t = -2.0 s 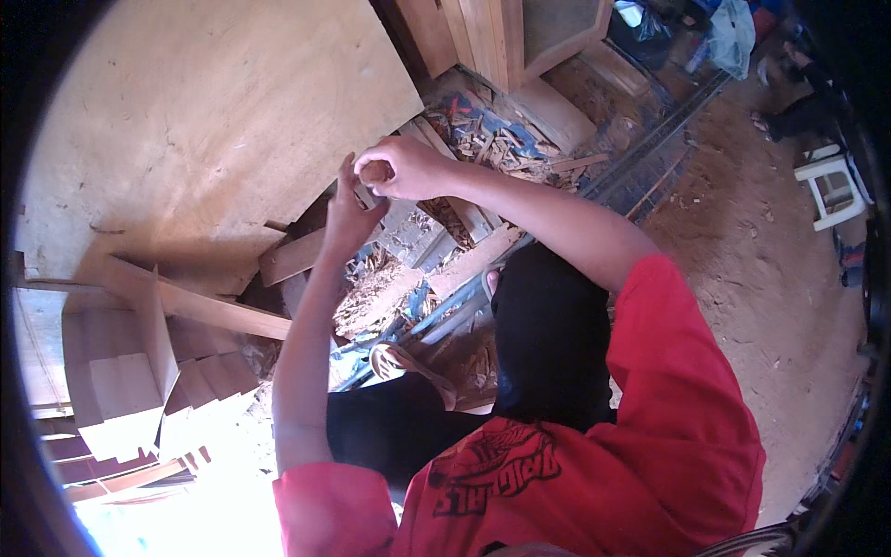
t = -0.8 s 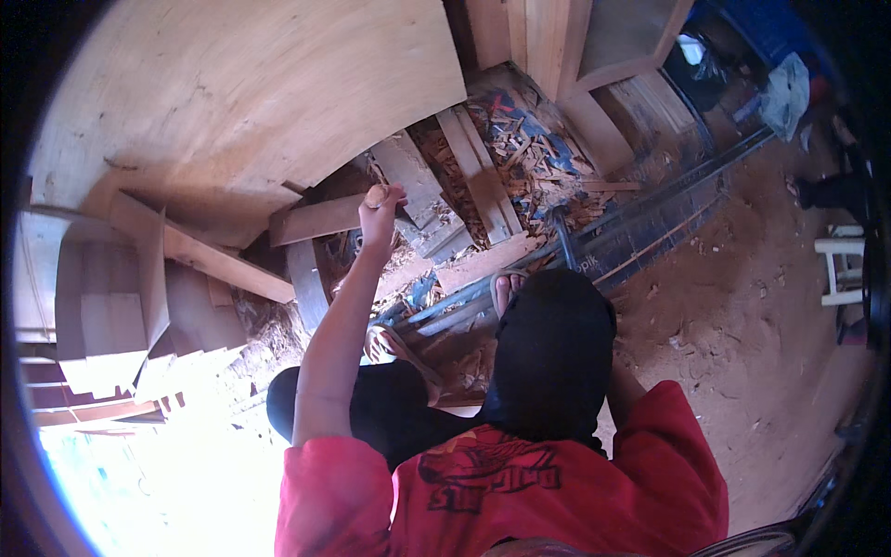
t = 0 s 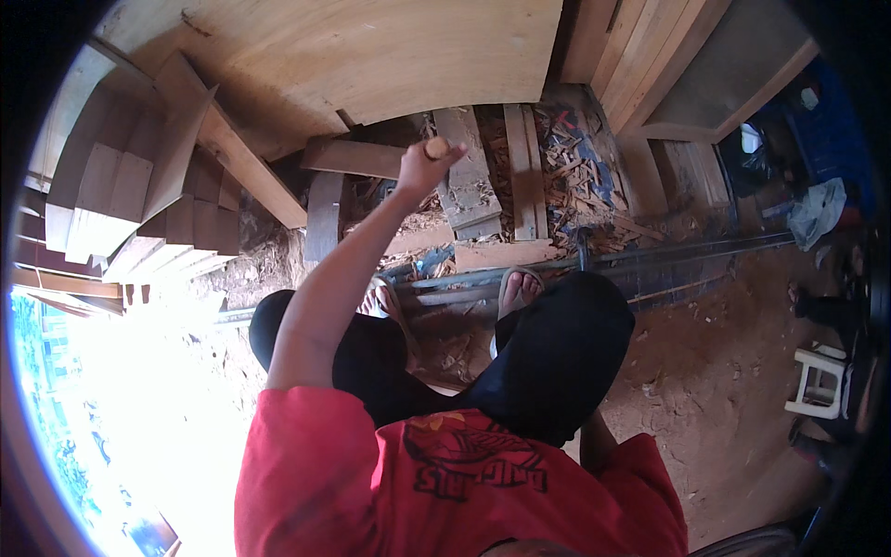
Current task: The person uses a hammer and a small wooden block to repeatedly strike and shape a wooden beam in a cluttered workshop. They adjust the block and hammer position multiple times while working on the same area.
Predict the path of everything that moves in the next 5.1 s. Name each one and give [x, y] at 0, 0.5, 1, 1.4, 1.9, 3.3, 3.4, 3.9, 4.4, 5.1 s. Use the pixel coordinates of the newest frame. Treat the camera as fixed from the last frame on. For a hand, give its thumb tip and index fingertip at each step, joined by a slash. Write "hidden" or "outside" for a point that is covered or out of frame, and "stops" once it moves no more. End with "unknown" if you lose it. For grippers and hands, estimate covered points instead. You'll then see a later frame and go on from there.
chisel with wooden handle: [439, 153] [332, 128] [265, 163] [386, 125] [445, 194] [438, 169] [438, 171] [442, 167] stops
metal claw hammer: [582, 253] [589, 251] [595, 249] [601, 248] [676, 220] [526, 228] [527, 229] [526, 228] [505, 230] [509, 243]
left hand: [466, 150]/[445, 160] [349, 90]/[344, 112] [311, 141]/[293, 170] [436, 134]/[411, 147] [461, 216]/[459, 179] [455, 158]/[447, 163] [455, 162]/[448, 166] [458, 162]/[452, 166] [445, 148]/[444, 151] [456, 152]/[451, 154]
right hand: [582, 361]/[590, 355] [581, 339]/[589, 331] [569, 301]/[574, 286] [607, 297]/[616, 282] [683, 261]/[689, 257] [537, 275]/[546, 276] [539, 277]/[548, 276] [541, 274]/[549, 266] [531, 275]/[531, 248] [517, 279]/[519, 271]

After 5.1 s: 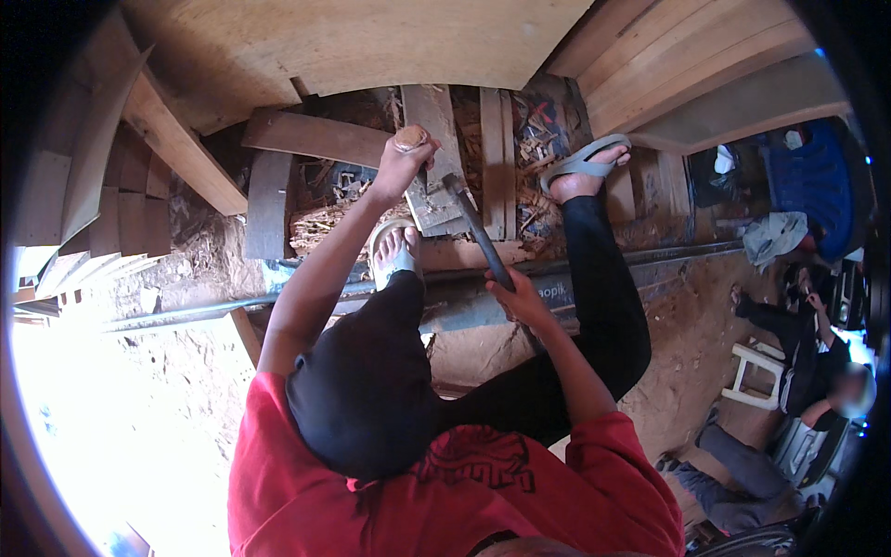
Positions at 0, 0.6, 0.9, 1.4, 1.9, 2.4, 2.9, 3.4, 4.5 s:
chisel with wooden handle: [416, 156] [414, 150] [409, 160] [419, 142] [426, 139] [423, 148] [426, 150] [432, 150] [449, 152]
metal claw hammer: [490, 255] [500, 255] [497, 252] [501, 253] [549, 196] [565, 149] [571, 89] [573, 85] [569, 230]
left hand: [437, 144]/[430, 146] [431, 133]/[431, 143] [423, 144]/[420, 153] [432, 121]/[427, 128] [442, 126]/[440, 128] [443, 142]/[438, 147] [448, 143]/[443, 150] [451, 144]/[446, 153] [471, 155]/[462, 154]
right hand: [489, 286]/[489, 276] [493, 287]/[490, 277] [496, 289]/[491, 277] [503, 294]/[501, 281] [558, 247]/[549, 229] [593, 199]/[588, 188] [587, 148]/[586, 137] [592, 155]/[596, 145] [562, 280]/[570, 279]

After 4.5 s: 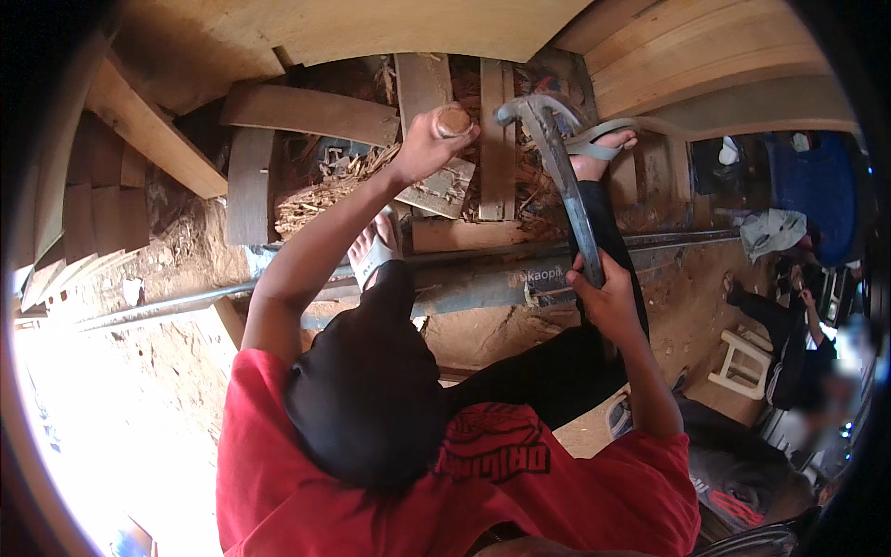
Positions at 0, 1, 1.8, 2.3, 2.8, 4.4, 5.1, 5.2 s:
chisel with wooden handle: [450, 128] [445, 153] [451, 154] [455, 152] [453, 150] [450, 133] [451, 126] [451, 126]
metal claw hammer: [578, 220] [554, 228] [544, 230] [586, 224] [587, 229] [611, 199] [643, 203] [597, 197]
left hand: [474, 133]/[464, 131] [469, 161]/[459, 156] [475, 161]/[470, 153] [473, 164]/[469, 158] [472, 163]/[463, 159] [471, 138]/[463, 135] stops
right hand: [569, 273]/[576, 270] [549, 274]/[559, 265] [548, 279]/[559, 267] [575, 277]/[581, 275] [570, 281]/[576, 282] [577, 247]/[579, 255] [580, 247]/[580, 252] [557, 247]/[561, 244]

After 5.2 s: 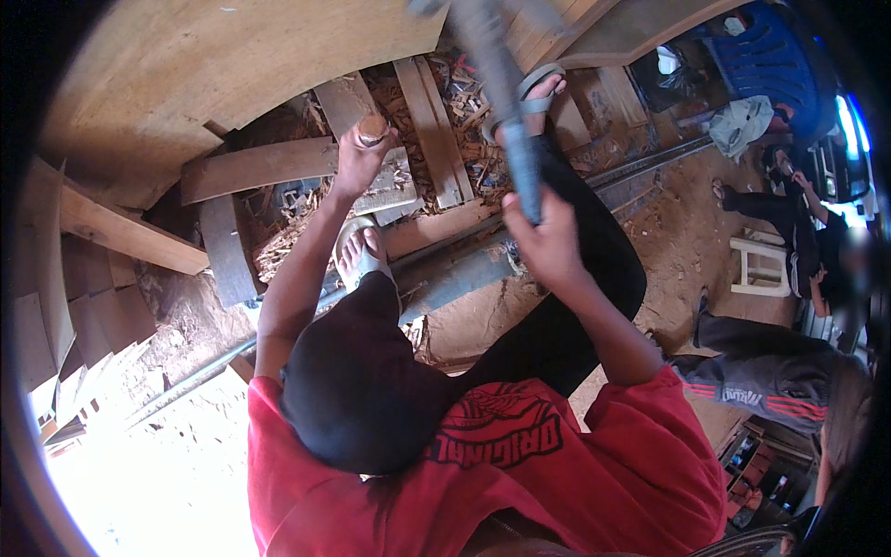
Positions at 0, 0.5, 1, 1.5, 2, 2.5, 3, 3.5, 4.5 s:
chisel with wooden handle: [372, 135] [377, 139] [384, 136] [377, 124] [377, 147] [377, 147] [387, 159] [397, 180] [417, 228]
metal claw hammer: [517, 146] [498, 160] [474, 180] [487, 204] [484, 218] [489, 211] stops
small wooden block: [387, 182] [387, 182] [387, 182] [387, 182] [387, 182] [381, 187] [393, 184] [389, 194] [420, 180]
left hand: [395, 133]/[387, 135] [399, 138]/[391, 137] [400, 136]/[393, 136] [402, 130]/[392, 129] [389, 215]/[353, 156] [389, 208]/[360, 157] [394, 207]/[370, 148] [392, 210]/[375, 148] [406, 185]/[401, 157]
right hand: [500, 208]/[507, 203] [494, 211]/[503, 211] [493, 212]/[504, 218] [476, 216]/[482, 226] [469, 206]/[477, 185] [368, 116]/[389, 88] [382, 151]/[391, 141] [406, 182]/[406, 174] [434, 252]/[431, 232]

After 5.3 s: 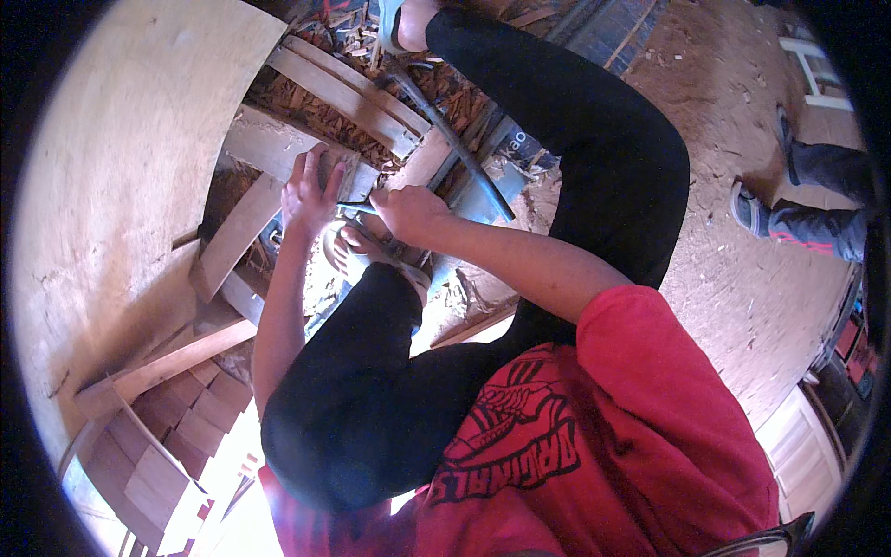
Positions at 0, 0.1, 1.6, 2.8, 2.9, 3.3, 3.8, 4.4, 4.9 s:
chisel with wooden handle: [366, 206] [366, 206] [378, 206] [339, 192] [339, 192] [343, 190] [350, 191] [356, 190] [362, 189]
small wooden block: [338, 177] [338, 177] [337, 175] [318, 163] stops
left hand: [340, 164]/[324, 146] [340, 164]/[325, 146] [347, 165]/[332, 145] [308, 137]/[302, 118] [307, 136]/[302, 118] [310, 135]/[304, 117] [311, 134]/[305, 115] [315, 136]/[307, 115] [318, 136]/[310, 117]
right hand: [386, 212]/[387, 202] [387, 212]/[386, 203] [386, 216]/[386, 193] [354, 219]/[364, 191] [355, 219]/[364, 191] [361, 207]/[365, 189] [366, 207]/[369, 190] [370, 205]/[371, 187] [372, 203]/[373, 185]

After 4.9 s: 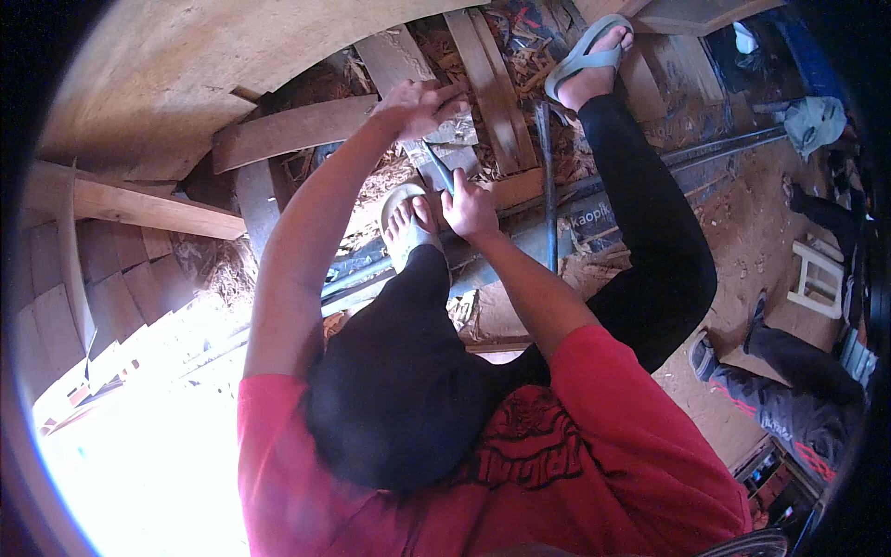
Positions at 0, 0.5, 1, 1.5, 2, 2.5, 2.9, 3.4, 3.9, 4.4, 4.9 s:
chisel with wooden handle: [445, 174] [446, 170] [473, 162] [452, 160] [460, 154] [475, 168] [479, 166] [518, 156] [540, 166] [552, 155] [541, 121]
small wooden block: [450, 125] [448, 120] [446, 113] [442, 113] [438, 120] [429, 125] [430, 127] [424, 151] [422, 123] [455, 137] [447, 151]
left hand: [466, 107]/[459, 86] [469, 101]/[463, 84] [448, 81]/[441, 73] [441, 82]/[435, 76] [423, 88]/[419, 83] [425, 160]/[378, 115] [436, 170]/[383, 111] [432, 148]/[403, 78] [430, 103]/[418, 77] [438, 156]/[440, 102] [446, 124]/[434, 81]
right hand: [445, 192]/[456, 178] [443, 187]/[455, 177] [470, 175]/[480, 161] [465, 178]/[457, 149] [477, 175]/[458, 145] [484, 183]/[475, 153] [490, 185]/[484, 158] [541, 176]/[542, 155] [553, 177]/[551, 164] [549, 166]/[566, 153] [531, 131]/[550, 94]

